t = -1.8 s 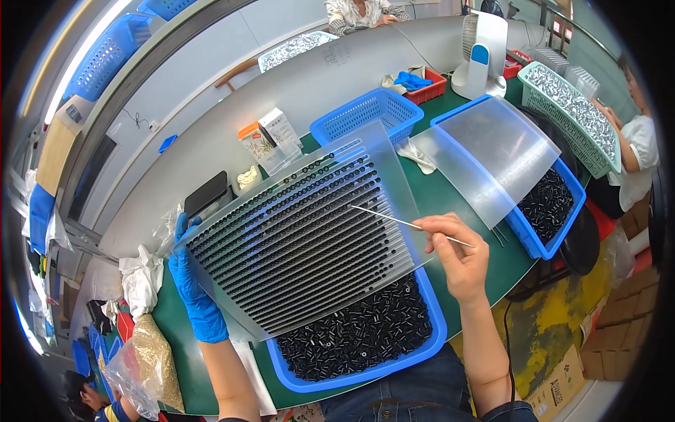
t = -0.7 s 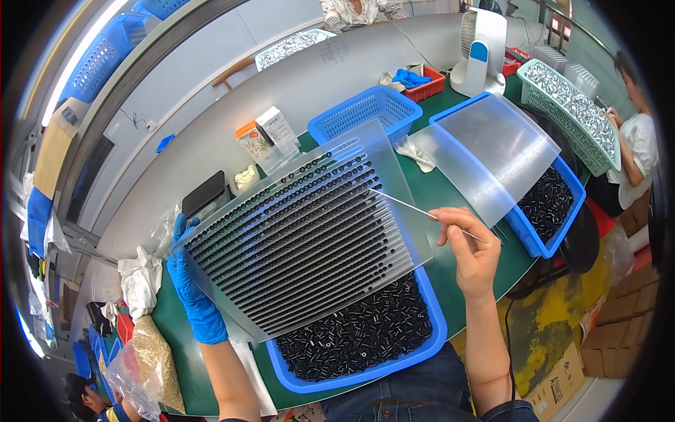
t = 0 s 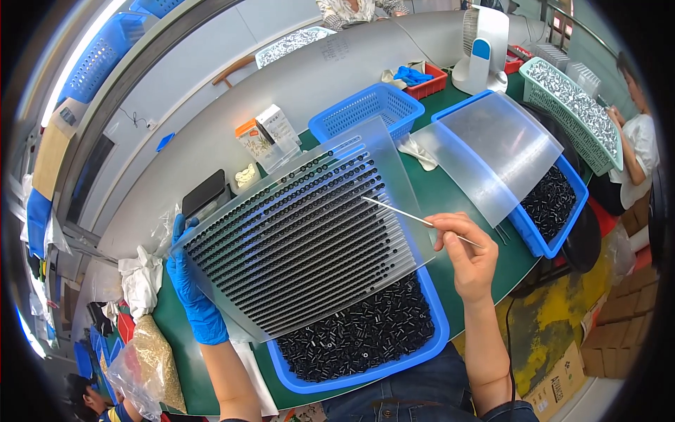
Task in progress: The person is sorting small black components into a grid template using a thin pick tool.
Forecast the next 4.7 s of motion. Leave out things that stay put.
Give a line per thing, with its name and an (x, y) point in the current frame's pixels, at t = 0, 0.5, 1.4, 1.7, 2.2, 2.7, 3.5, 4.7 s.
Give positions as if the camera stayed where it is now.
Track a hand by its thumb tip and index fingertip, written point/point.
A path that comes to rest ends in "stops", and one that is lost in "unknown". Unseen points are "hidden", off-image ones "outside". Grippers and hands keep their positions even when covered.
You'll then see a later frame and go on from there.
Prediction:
thin metal pick tool: (423, 222) (413, 225) (402, 235) (426, 221) (432, 219) (428, 223) (425, 228) (432, 225)
right hand: (446, 234)/(433, 224) (437, 238)/(424, 228) (425, 247)/(413, 239) (447, 236)/(435, 226) (455, 233)/(444, 222) (450, 236)/(438, 226) (450, 241)/(437, 229) (455, 237)/(443, 225)

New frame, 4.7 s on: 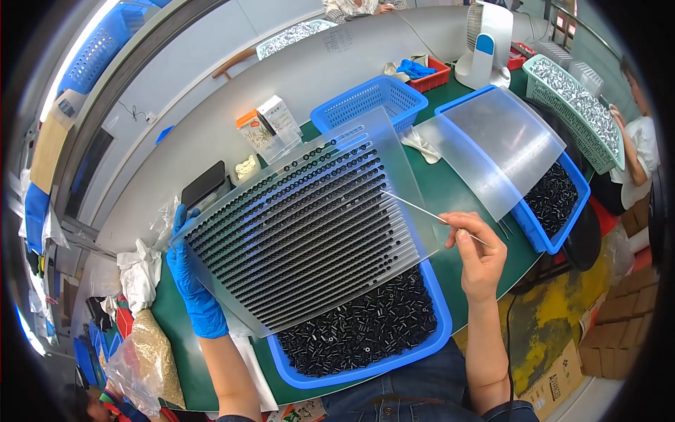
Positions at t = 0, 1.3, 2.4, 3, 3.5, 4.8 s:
thin metal pick tool: (437, 217) (434, 221) (424, 227) (404, 236) (414, 233) (393, 246)
right hand: (460, 230)/(448, 218) (456, 236)/(444, 223) (444, 241)/(434, 229) (424, 251)/(415, 241) (434, 247)/(425, 236) (409, 260)/(399, 249)

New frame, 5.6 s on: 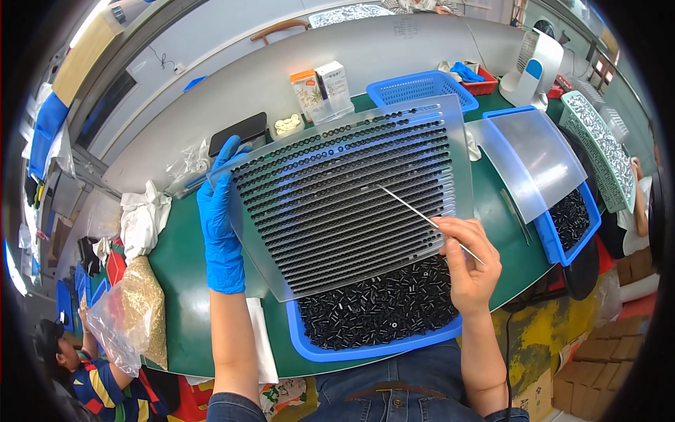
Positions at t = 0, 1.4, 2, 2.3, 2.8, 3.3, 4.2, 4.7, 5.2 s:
thin metal pick tool: (433, 225) (399, 235) (403, 235) (419, 230) (425, 226) (416, 227) (384, 235) (319, 253) (413, 225)
right hand: (447, 239)/(438, 227) (417, 248)/(407, 238) (420, 250)/(416, 239) (432, 246)/(424, 234) (439, 243)/(429, 230) (433, 244)/(424, 230) (399, 249)/(388, 236) (339, 264)/(323, 255) (430, 241)/(418, 227)

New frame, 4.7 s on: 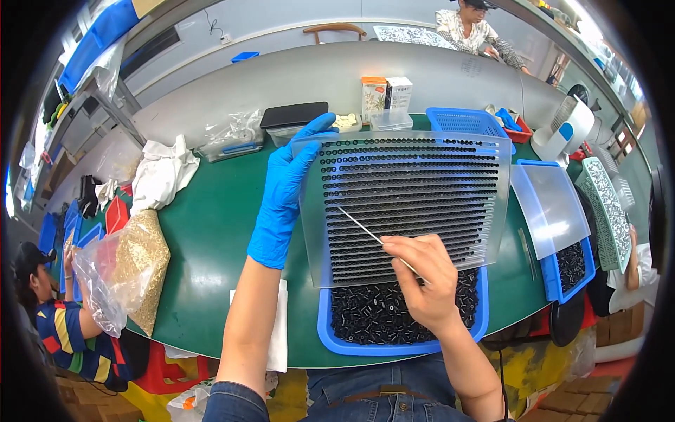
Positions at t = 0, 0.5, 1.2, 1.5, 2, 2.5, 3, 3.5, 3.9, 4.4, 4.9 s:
translucent slotted template with black components: (404, 206) (404, 207) (407, 207) (407, 205) (405, 206) (406, 207) (404, 203) (406, 195) (407, 190) (405, 190) (401, 191)
thin metal pick tool: (383, 244) (460, 238) (365, 253) (378, 248) (446, 241) (439, 246) (492, 235) (522, 233) (525, 235) (502, 245) (503, 244)
left hand: (320, 142)/(327, 120) (320, 142)/(327, 120) (323, 144)/(334, 129) (321, 143)/(330, 123) (319, 142)/(328, 124) (313, 146)/(326, 129) (309, 144)/(321, 129) (313, 131)/(324, 119) (313, 124)/(328, 117) (309, 127)/(324, 116) (304, 128)/(314, 110)
right hand: (398, 258)/(390, 246) (471, 254)/(464, 240) (380, 271)/(372, 259) (391, 265)/(384, 253) (460, 257)/(453, 246) (451, 260)/(447, 246) (501, 248)/(496, 236) (534, 245)/(526, 236) (536, 249)/(529, 238) (512, 259)/(506, 248) (510, 259)/(505, 248)

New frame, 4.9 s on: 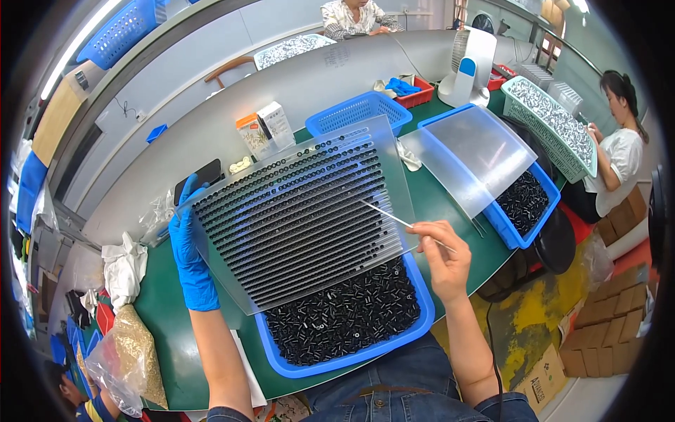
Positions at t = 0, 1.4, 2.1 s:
thin metal pick tool: (409, 226) (427, 217) (421, 217)
right hand: (424, 237)/(413, 229) (443, 227)/(429, 220) (440, 226)/(428, 217)

